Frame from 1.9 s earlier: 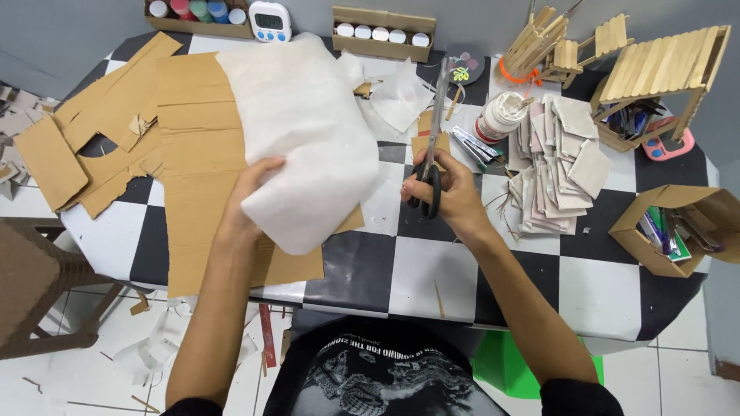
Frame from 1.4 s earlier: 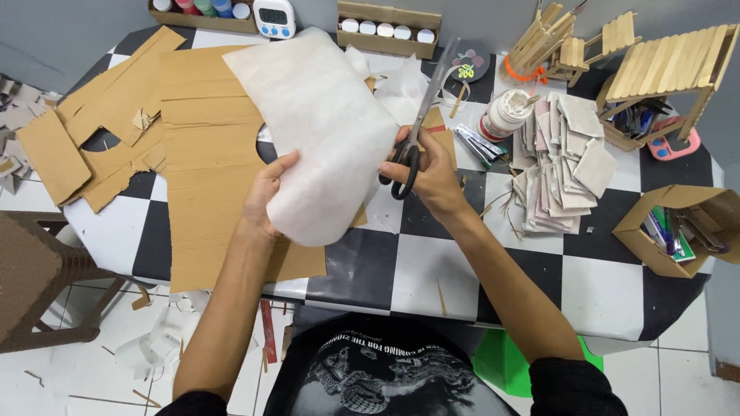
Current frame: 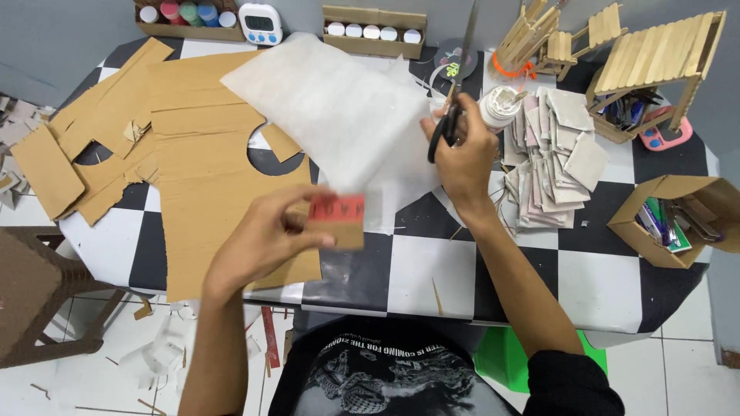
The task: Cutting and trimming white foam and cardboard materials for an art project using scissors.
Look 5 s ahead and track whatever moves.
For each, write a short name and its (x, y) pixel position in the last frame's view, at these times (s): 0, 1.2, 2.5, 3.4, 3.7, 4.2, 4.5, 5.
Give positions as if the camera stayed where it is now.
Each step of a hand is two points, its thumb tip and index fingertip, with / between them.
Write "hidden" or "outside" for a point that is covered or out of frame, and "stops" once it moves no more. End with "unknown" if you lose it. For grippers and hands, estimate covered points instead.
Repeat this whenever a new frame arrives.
black-handled scissors: (453, 95) (386, 181) (366, 161) (412, 164) (409, 198) (423, 231) (420, 232) (427, 233)
small cardboard square with red tape: (335, 222) (386, 214) (368, 197) (356, 193) (351, 190) (348, 180) (363, 195) (356, 195)
left hand: (334, 245)/(337, 193) (354, 179)/(347, 194) (361, 192)/(358, 178) (352, 185)/(350, 172) (344, 184)/(340, 170) (342, 172)/(333, 161) (357, 187)/(348, 177) (351, 184)/(340, 175)
right hand: (423, 118)/(450, 94) (400, 211)/(398, 182) (373, 192)/(376, 163) (400, 191)/(413, 167) (449, 238)/(419, 218) (465, 269)/(435, 262) (458, 271)/(430, 263) (452, 270)/(430, 252)

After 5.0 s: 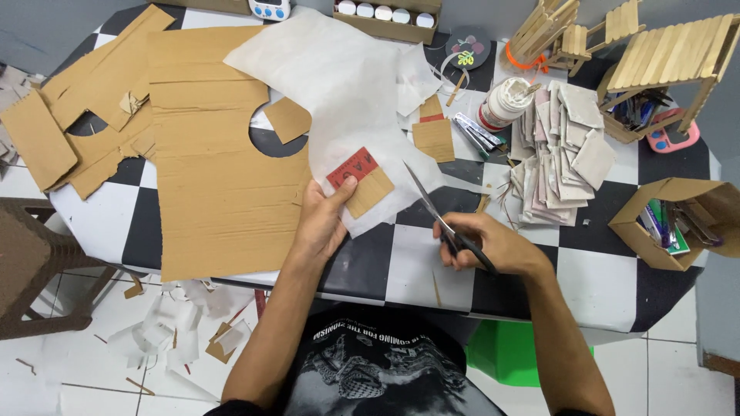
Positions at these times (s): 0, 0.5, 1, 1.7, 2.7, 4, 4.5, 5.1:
white foam sheet: (347, 102) (344, 110) (344, 114) (344, 117) (339, 100) (335, 79) (323, 57) (328, 62)
black-handled scissors: (443, 224) (438, 192) (430, 171) (430, 171) (481, 184) (410, 182) (395, 146) (403, 159)
small cardboard square with red tape: (361, 183) (353, 190) (380, 205) (365, 204) (346, 173) (334, 129) (322, 107) (324, 114)
left hand: (357, 171)/(345, 162) (348, 182)/(337, 166) (377, 196)/(364, 185) (363, 193)/(350, 178) (338, 162)/(323, 144) (325, 121)/(308, 96) (312, 100)/(290, 75) (316, 108)/(295, 81)
right hand: (456, 264)/(433, 245) (447, 223)/(454, 192) (397, 202)/(395, 186) (429, 179)/(439, 162) (477, 235)/(475, 176) (422, 228)/(391, 186) (410, 189)/(382, 156) (410, 193)/(390, 166)

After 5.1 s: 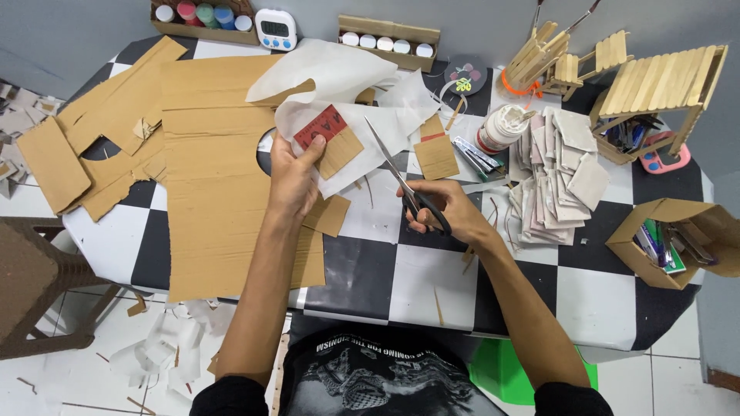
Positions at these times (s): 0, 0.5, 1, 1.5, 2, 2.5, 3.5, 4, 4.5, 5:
white foam sheet: (333, 92) (333, 97) (333, 100) (332, 102) (330, 102) (352, 112) (356, 126) (350, 129) (357, 135) (385, 141)
black-handled scissors: (407, 188) (408, 193) (411, 194) (413, 196) (429, 218) (430, 227) (452, 241) stops
small cardboard square with red tape: (330, 141) (331, 145) (334, 149) (338, 153) (334, 155) (362, 168) (401, 201) (403, 215) (377, 243) (377, 243)
left hand: (322, 135)/(302, 109) (325, 140)/(305, 114) (327, 146)/(311, 119) (331, 148)/(313, 124) (329, 150)/(311, 129) (357, 161)/(345, 145) (387, 185)/(376, 171) (353, 184)/(354, 175) (335, 184)/(351, 170) (359, 209)/(369, 213)
right hand: (413, 217)/(393, 189) (412, 218)/(398, 192) (415, 219)/(402, 192) (414, 219)/(404, 196) (428, 243)/(428, 210) (416, 204)/(429, 196) (405, 193)/(413, 178) (410, 206)/(417, 190) (410, 194)/(415, 169) (465, 155)/(474, 144)

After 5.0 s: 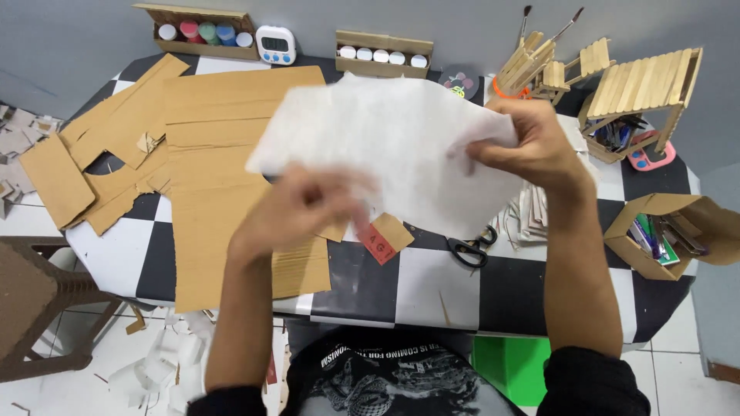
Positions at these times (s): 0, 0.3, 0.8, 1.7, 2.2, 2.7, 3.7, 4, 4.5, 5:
white foam sheet: (387, 144) (408, 164) (432, 76) (401, 185) (387, 193) (430, 220) (403, 178) (398, 163) (380, 171) (381, 176)
left hand: (368, 207)/(377, 211) (461, 154)/(477, 60) outside/(343, 5) (304, 121)/(299, 121) (302, 136)/(297, 131) (319, 157)/(319, 148) (292, 107)/(276, 96) (273, 100)/(256, 84) (258, 113)/(246, 101) (250, 128)/(238, 112)
right hand: (465, 155)/(473, 144) (474, 146)/(476, 142) (522, 98)/(508, 19) (423, 156)/(411, 136) (407, 142)/(410, 105) (337, 166)/(338, 138) (404, 166)/(387, 148) (439, 147)/(424, 137) (432, 195)/(439, 153) (443, 181)/(441, 150)

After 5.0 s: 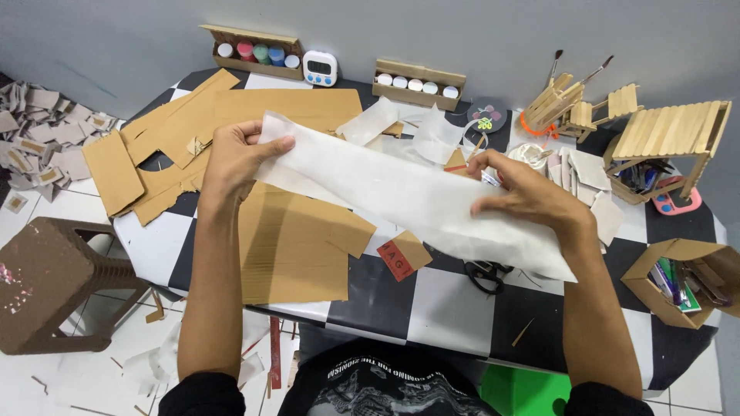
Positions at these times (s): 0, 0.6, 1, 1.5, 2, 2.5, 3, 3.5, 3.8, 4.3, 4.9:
white foam sheet: (410, 196) (404, 200) (390, 200) (370, 170) (431, 177) (447, 161) (373, 156) (345, 134) (333, 137) (357, 150) (357, 144)
left hand: (298, 143)/(287, 128) (286, 149)/(275, 135) (266, 171)/(259, 156) (287, 231)/(292, 223) (408, 265)/(407, 245) (413, 225)/(409, 196) (360, 163)/(350, 146) (335, 120)/(326, 110) (355, 145)/(334, 144) (389, 182)/(356, 154) (384, 176)/(372, 168)
right hand: (469, 207)/(469, 178) (466, 206)/(470, 183) (477, 187)/(467, 185) (459, 64)/(466, 56) (408, 220)/(405, 217) (409, 263)/(414, 262) (434, 249)/(431, 231) (416, 224)/(417, 214) (403, 223)/(401, 201) (402, 218)/(402, 196) (418, 196)/(427, 171)

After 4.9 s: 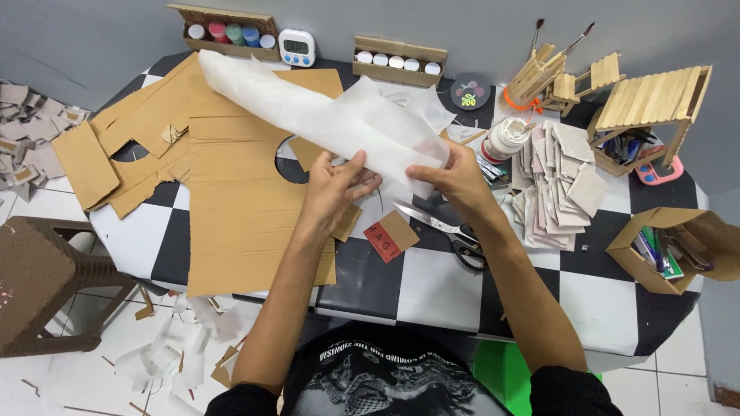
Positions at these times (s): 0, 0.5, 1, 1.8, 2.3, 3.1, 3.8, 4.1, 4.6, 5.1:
white foam sheet: (335, 121) (339, 129) (336, 125) (326, 133) (317, 143) (306, 135) (301, 119) (299, 120) stops
black-handled scissors: (451, 231) (451, 231) (451, 231) (451, 231) (451, 231) (451, 231) (452, 228) (453, 228) (449, 213) (442, 211)
left hand: (363, 153)/(353, 147) (400, 181)/(395, 171) (430, 188)/(420, 161) (427, 148)/(433, 137) (429, 134)/(429, 100) (345, 138)/(331, 137) (344, 117)/(331, 119) (340, 119)/(329, 119) (343, 121)/(331, 121) (337, 116)/(323, 116)
right hand: (400, 172)/(408, 147) (420, 163)/(424, 142) (430, 166)/(433, 144) (439, 147)/(455, 119) (425, 173)/(426, 162) (427, 202)/(431, 194) (468, 260)/(466, 239) (478, 255)/(471, 232) (461, 259)/(458, 203) (460, 248)/(453, 203)

